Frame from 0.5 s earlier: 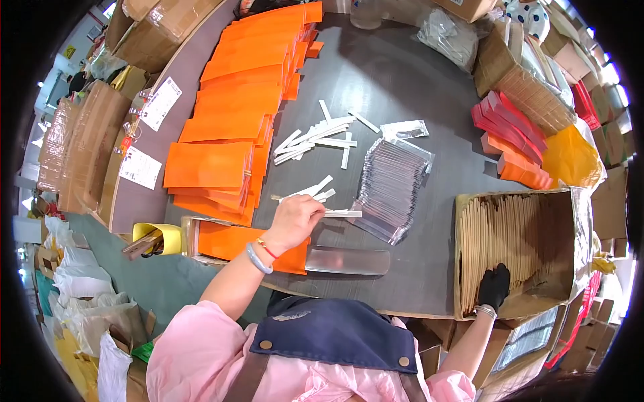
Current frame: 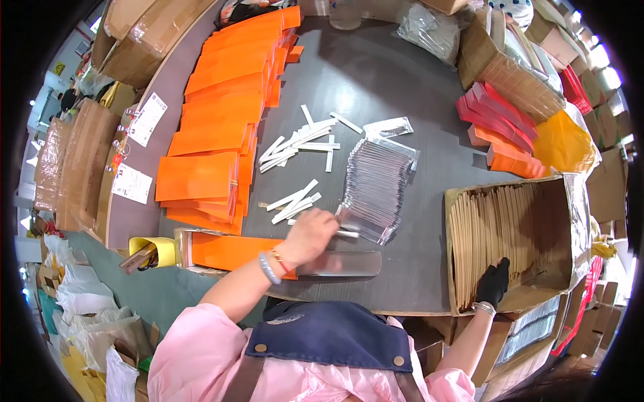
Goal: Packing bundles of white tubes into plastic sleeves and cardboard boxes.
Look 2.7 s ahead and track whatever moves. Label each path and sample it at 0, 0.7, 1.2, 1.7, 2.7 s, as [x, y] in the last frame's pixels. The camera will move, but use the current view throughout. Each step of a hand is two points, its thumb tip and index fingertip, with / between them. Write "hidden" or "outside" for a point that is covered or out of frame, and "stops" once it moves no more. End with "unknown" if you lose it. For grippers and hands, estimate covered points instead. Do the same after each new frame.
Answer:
white paper-wrapped strip: [332, 231] [304, 227] stops
bundle of wooden sticks: hidden [379, 244] [345, 259] hidden hidden
orange sleeve: [240, 252] [240, 252] [248, 256] [235, 245] [198, 183]
left hand: [334, 233]/[335, 231] [333, 264]/[329, 253] [320, 283]/[324, 247] [300, 265]/[304, 261] [304, 231]/[301, 220]
right hand: [495, 263]/[497, 263] [418, 261]/[415, 254] [375, 262]/[375, 257] [357, 281]/[365, 251] [383, 258]/[392, 238]

